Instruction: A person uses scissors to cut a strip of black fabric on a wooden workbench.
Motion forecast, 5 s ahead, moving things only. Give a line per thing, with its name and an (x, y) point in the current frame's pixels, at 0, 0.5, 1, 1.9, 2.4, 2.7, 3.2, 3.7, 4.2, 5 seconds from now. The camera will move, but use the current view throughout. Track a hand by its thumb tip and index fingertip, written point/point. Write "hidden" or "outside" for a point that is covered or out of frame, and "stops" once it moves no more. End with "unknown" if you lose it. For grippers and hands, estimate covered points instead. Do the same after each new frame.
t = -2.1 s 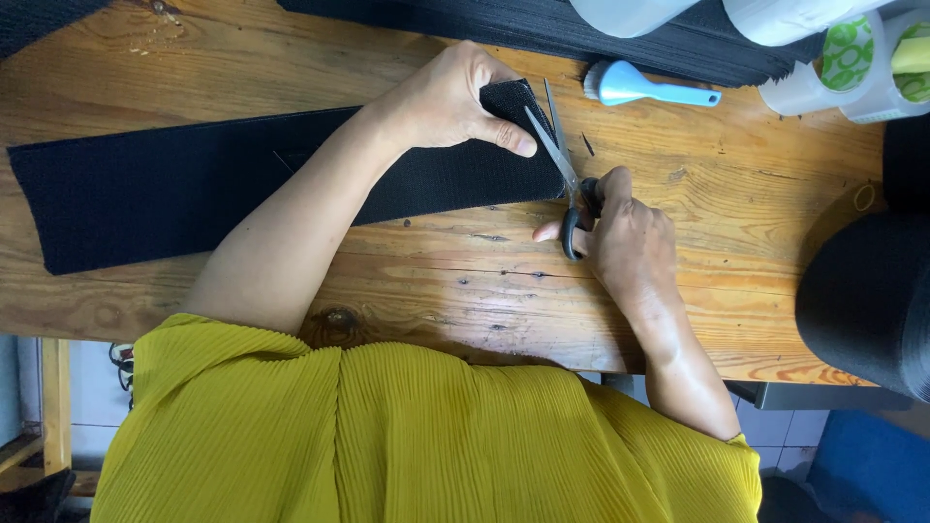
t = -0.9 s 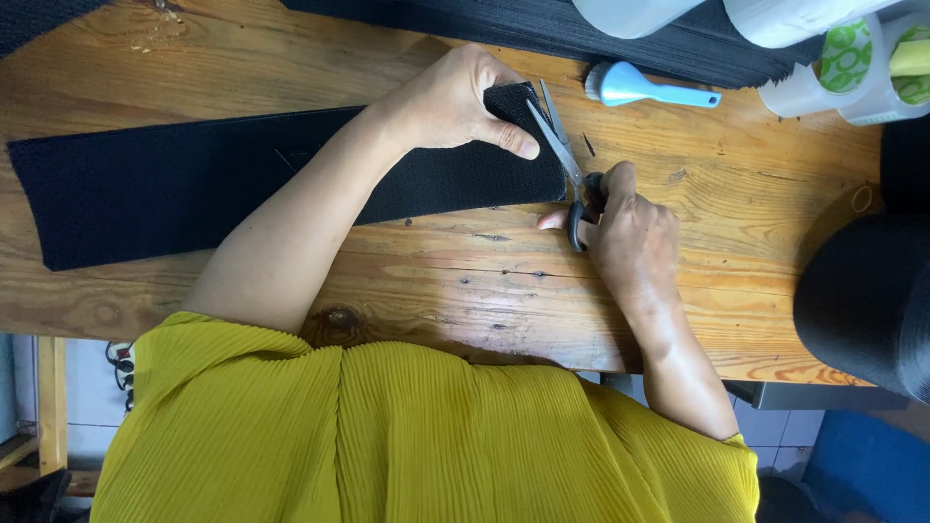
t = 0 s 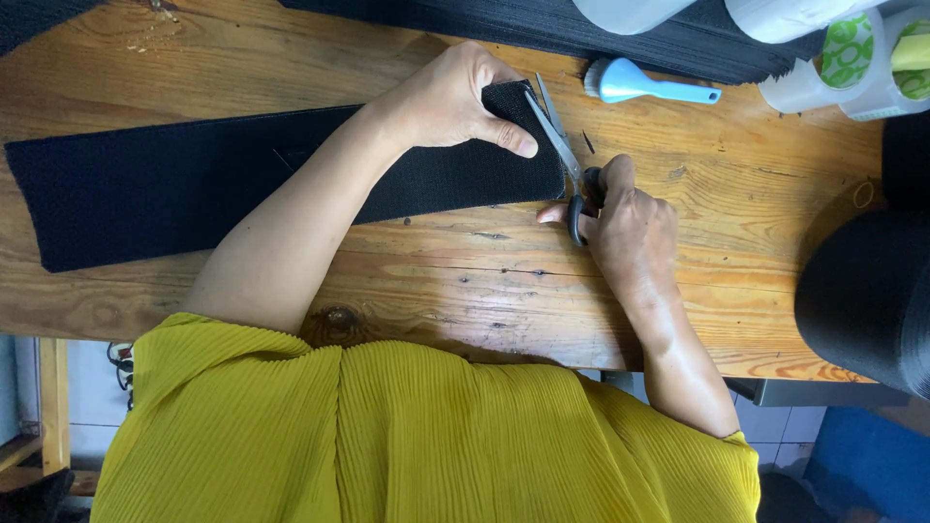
black-handled scissors: (574, 170) (573, 167) (574, 165) (576, 162) (574, 158) (609, 168) (642, 148) (647, 147) (610, 156) (608, 151)
left hand: (535, 155)/(546, 130) (535, 156)/(547, 130) (537, 155)/(549, 127) (536, 156)/(548, 128) (537, 164)/(552, 134) (539, 164)/(541, 141) (541, 162)/(547, 138) (540, 165)/(531, 143) (539, 167)/(537, 143) (547, 137)/(491, 127)
right hand: (538, 212)/(610, 186) (536, 211)/(611, 181) (543, 201)/(611, 181) (589, 194)/(617, 182) (591, 192)/(613, 172) (561, 202)/(620, 176) (603, 197)/(600, 157) (582, 175)/(607, 140) (555, 170)/(588, 140) (554, 177)/(590, 147)

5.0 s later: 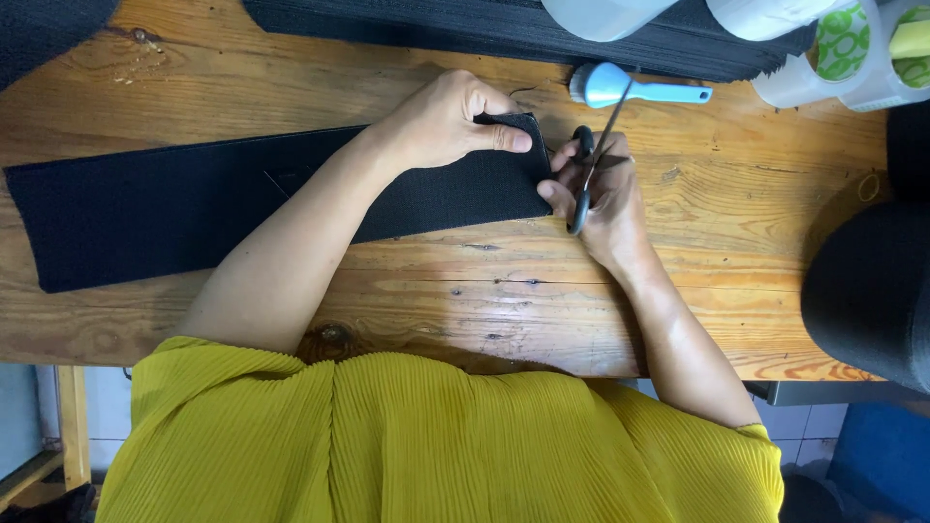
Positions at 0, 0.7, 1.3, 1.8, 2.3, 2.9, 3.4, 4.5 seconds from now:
black-handled scissors: (594, 158) (598, 176) (587, 176) (608, 170) (578, 192) (606, 164) (626, 158) (627, 161)
left hand: (531, 148)/(475, 140) (516, 157)/(521, 150) (524, 150)/(516, 150) (527, 150)/(465, 130) (530, 149)/(483, 147) (537, 146)/(535, 139) (535, 151)/(525, 142) (536, 150)/(527, 148)
right hand: (541, 187)/(577, 155) (556, 218)/(601, 180) (554, 230)/(606, 180) (569, 213)/(611, 181) (544, 246)/(602, 206) (551, 198)/(580, 167) (608, 207)/(653, 169) (647, 210)/(664, 186)

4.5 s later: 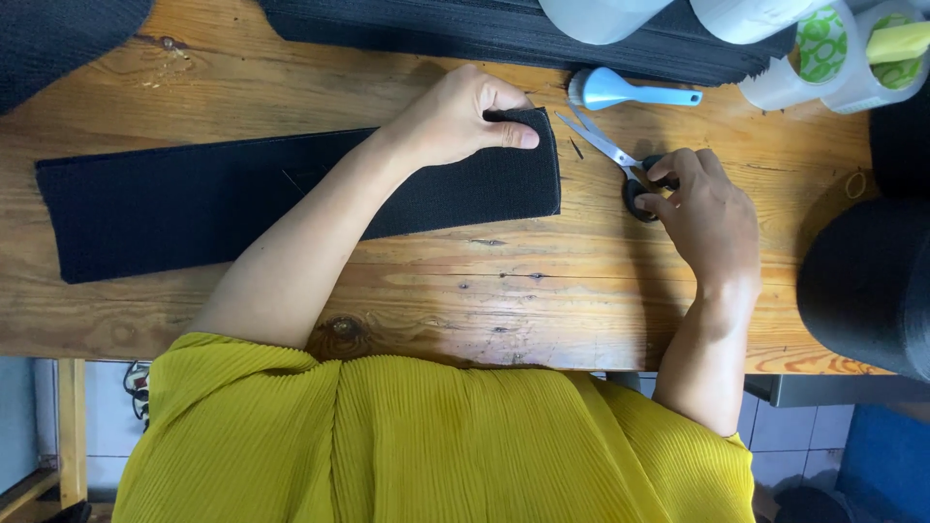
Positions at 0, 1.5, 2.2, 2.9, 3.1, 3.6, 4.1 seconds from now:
black fabric strip: (296, 195) (296, 192) (297, 192) (296, 191) (296, 191) (325, 190) (498, 175)
left hand: (539, 144)/(530, 143) (541, 138)/(505, 139) (546, 120)/(535, 133) (544, 112)/(507, 126) (542, 113)/(489, 116) (538, 147)/(526, 115) (311, 193)/(322, 151)
right hand: (644, 205)/(659, 181) (542, 201)/(552, 216) (538, 195)/(555, 217) (537, 188)/(549, 211) (537, 188)/(552, 212) (569, 162)/(580, 193) (733, 140)/(736, 165)

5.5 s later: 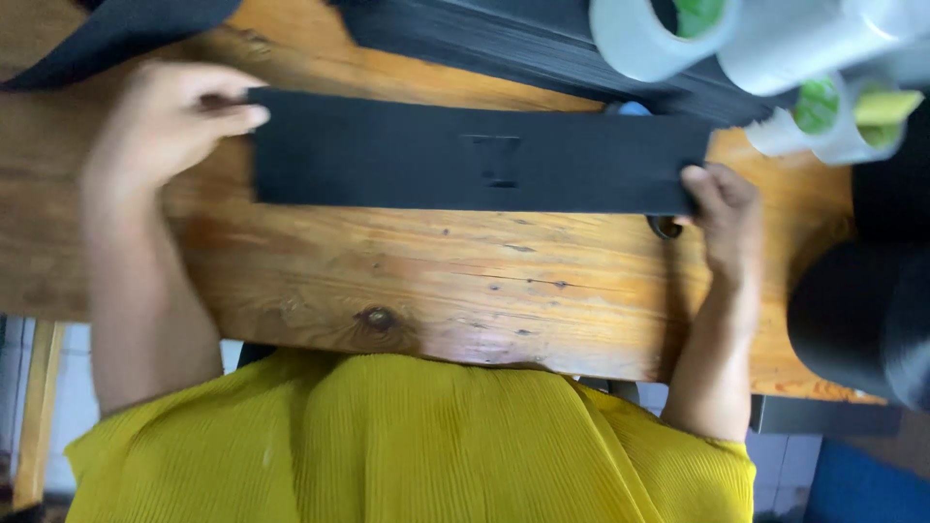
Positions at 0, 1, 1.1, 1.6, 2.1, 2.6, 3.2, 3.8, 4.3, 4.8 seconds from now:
black fabric strip: (487, 160) (471, 152) (469, 152) (410, 153) (406, 168) (407, 168) (403, 173) (396, 164) (398, 159) (398, 155)
left hand: (260, 119)/(263, 88) (230, 105)/(223, 72) (227, 104)/(220, 71) (152, 81)/(156, 69) (463, 108)/(472, 86) (621, 149)/(611, 146) (620, 143)/(605, 152) (616, 144)/(600, 148) (618, 143)/(597, 146) (615, 134)/(584, 141)
right hand: (689, 171)/(686, 188) (673, 175)/(682, 205) (671, 175)/(681, 207) (622, 185)/(642, 221) (605, 195)/(630, 230) (602, 196)/(626, 228) (602, 193)/(628, 227) (593, 197)/(608, 224) (592, 201)/(613, 227) (586, 217)/(588, 238)

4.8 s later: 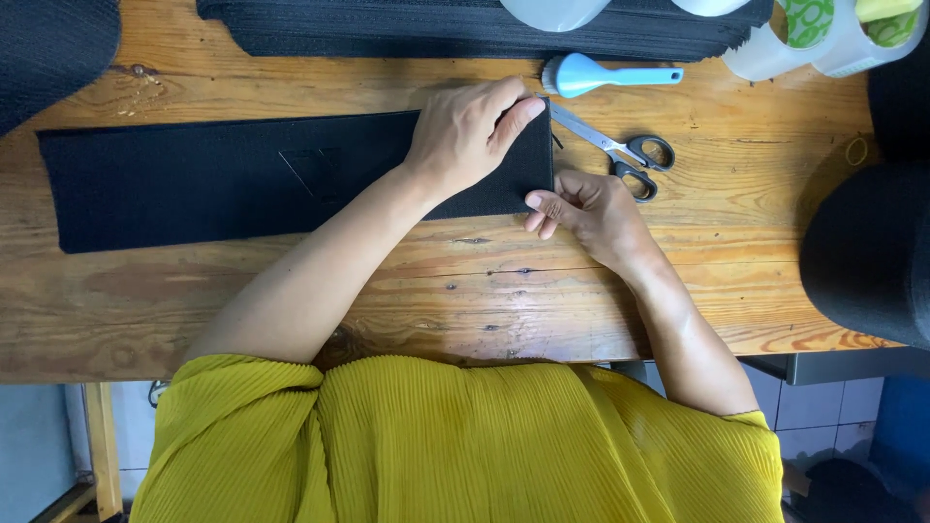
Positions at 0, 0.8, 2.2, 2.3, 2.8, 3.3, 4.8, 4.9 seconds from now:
black-handled scissors: (612, 147) (612, 147) (612, 147) (612, 147) (612, 147) (610, 146) (585, 223) (596, 226)
left hand: (536, 103)/(509, 115) (551, 139)/(521, 120) (532, 107)/(516, 127) (534, 106)/(517, 121) (532, 109)/(516, 110) (530, 105)/(513, 108) (523, 97)/(513, 98) (523, 97)/(514, 97)
right hand: (528, 199)/(536, 220) (533, 209)/(537, 232) (533, 206)/(555, 229) (530, 207)/(552, 230) (546, 198)/(536, 229) (618, 165)/(608, 155) (573, 268)/(573, 252) (583, 264)/(579, 257)

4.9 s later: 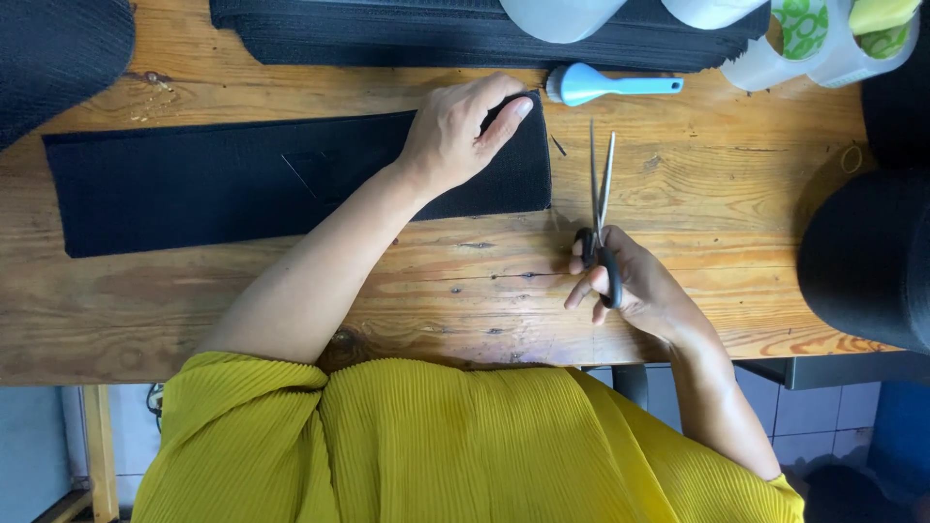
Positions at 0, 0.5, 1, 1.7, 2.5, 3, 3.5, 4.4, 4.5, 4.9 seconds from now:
black-handled scissors: (597, 230) (562, 212) (554, 206) (553, 203) (554, 204) (552, 202) stops
left hand: (526, 104)/(517, 104) (515, 94)/(507, 93) (511, 92)/(506, 83) (510, 91)/(504, 83) (509, 91)/(504, 87) (508, 91)/(503, 90) (503, 92)/(498, 95) stops
right hand: (585, 267)/(580, 260) (556, 250)/(551, 246) (542, 267)/(557, 237) (538, 252)/(571, 241) (538, 253)/(574, 240) (534, 253)/(580, 243) (534, 253)/(584, 242) stops

